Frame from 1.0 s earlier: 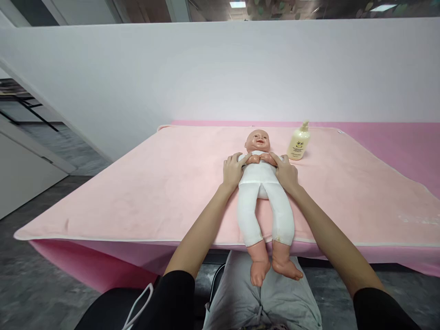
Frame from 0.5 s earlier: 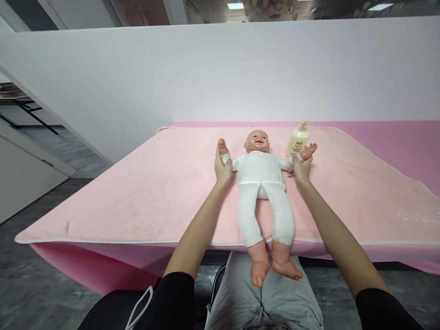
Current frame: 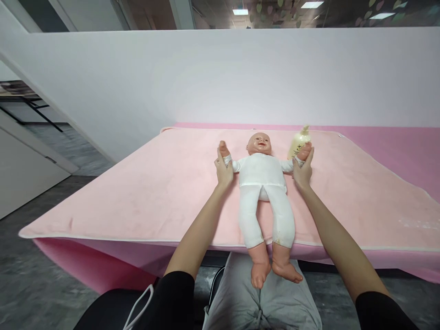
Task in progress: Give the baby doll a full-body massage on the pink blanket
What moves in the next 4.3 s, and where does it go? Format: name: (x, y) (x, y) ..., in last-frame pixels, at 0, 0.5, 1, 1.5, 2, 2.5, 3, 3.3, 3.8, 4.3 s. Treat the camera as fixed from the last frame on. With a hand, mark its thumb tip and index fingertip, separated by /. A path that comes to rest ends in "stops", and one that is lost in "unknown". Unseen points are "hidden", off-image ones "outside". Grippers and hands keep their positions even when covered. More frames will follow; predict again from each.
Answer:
left hand: (230, 162)/(218, 148) (239, 169)/(250, 158) unknown
right hand: (295, 160)/(313, 147) (282, 168)/(272, 158) (296, 159)/(312, 149) (292, 162)/(301, 145) (283, 170)/(273, 157) (291, 159)/(302, 148) (300, 161)/(315, 153) (282, 169)/(273, 156) (286, 163)/(294, 146) (290, 163)/(296, 146)

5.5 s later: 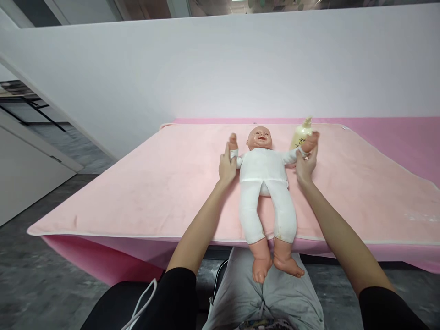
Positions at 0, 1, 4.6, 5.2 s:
left hand: (238, 158)/(232, 144) (233, 156)/(226, 142) (240, 161)/(241, 169) (240, 163)/(236, 162)
right hand: (296, 153)/(309, 138) (298, 154)/(309, 141) (308, 153)/(309, 156) (281, 163)/(286, 161)

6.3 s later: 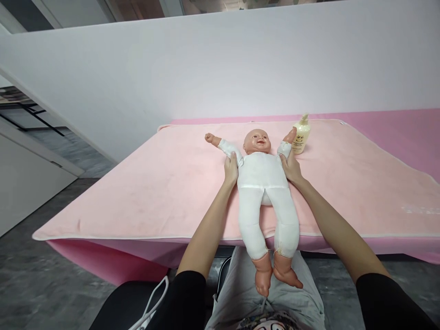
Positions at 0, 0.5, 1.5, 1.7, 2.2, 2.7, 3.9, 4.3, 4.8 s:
left hand: (234, 151)/(239, 155) (241, 158)/(242, 164) (246, 162)/(243, 152) (246, 158)/(243, 152) (248, 168)/(250, 162) unknown
right hand: (281, 155)/(286, 147) (279, 154)/(278, 157) (280, 157)/(283, 154) (284, 155)/(285, 152) (283, 164)/(284, 163) (284, 156)/(282, 151) (284, 154)/(284, 151) (290, 163)/(288, 165) (289, 165)/(287, 164)

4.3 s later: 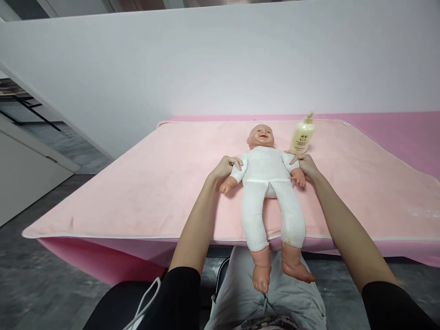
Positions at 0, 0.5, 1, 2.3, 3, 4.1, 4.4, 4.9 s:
left hand: (243, 170)/(240, 170) (239, 170)/(244, 164) (242, 152)/(241, 158) (236, 169)/(242, 170) (242, 153)/(242, 157) (242, 157)/(240, 164) (242, 157)/(243, 157) (241, 166)/(243, 165)
right hand: (293, 162)/(291, 164) (292, 164)/(290, 164) (287, 154)/(286, 159) (290, 161)/(292, 164) (288, 156)/(285, 152) (282, 154)/(288, 163) (282, 156)/(285, 155) (288, 163)/(292, 163)

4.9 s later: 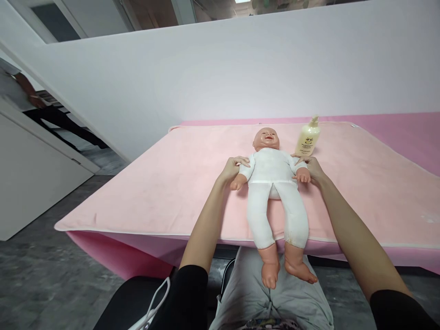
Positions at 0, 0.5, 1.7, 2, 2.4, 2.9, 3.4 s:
left hand: (247, 168)/(248, 167) (246, 170)/(247, 170) (250, 156)/(246, 167) (248, 156)/(245, 167) (248, 155)/(248, 152) (246, 170)/(241, 171) (250, 163)/(250, 163)
right hand: (293, 166)/(297, 165) (293, 167)/(295, 167) (291, 158)/(290, 161) (289, 159)/(291, 162) (294, 155)/(294, 151) (297, 163)/(296, 163) (296, 163)/(292, 155)

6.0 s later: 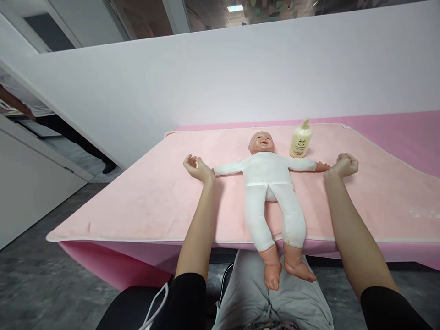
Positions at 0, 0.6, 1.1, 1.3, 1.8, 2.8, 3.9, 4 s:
left hand: (199, 160)/(193, 156) (274, 199)/(278, 193) (278, 270)/(287, 247) (279, 278)/(286, 273) (259, 198)/(262, 185) (255, 229)/(262, 213) (252, 223)/(256, 215) (251, 201)/(256, 195)
right hand: (340, 155)/(344, 155) (289, 166)/(288, 165) unknown

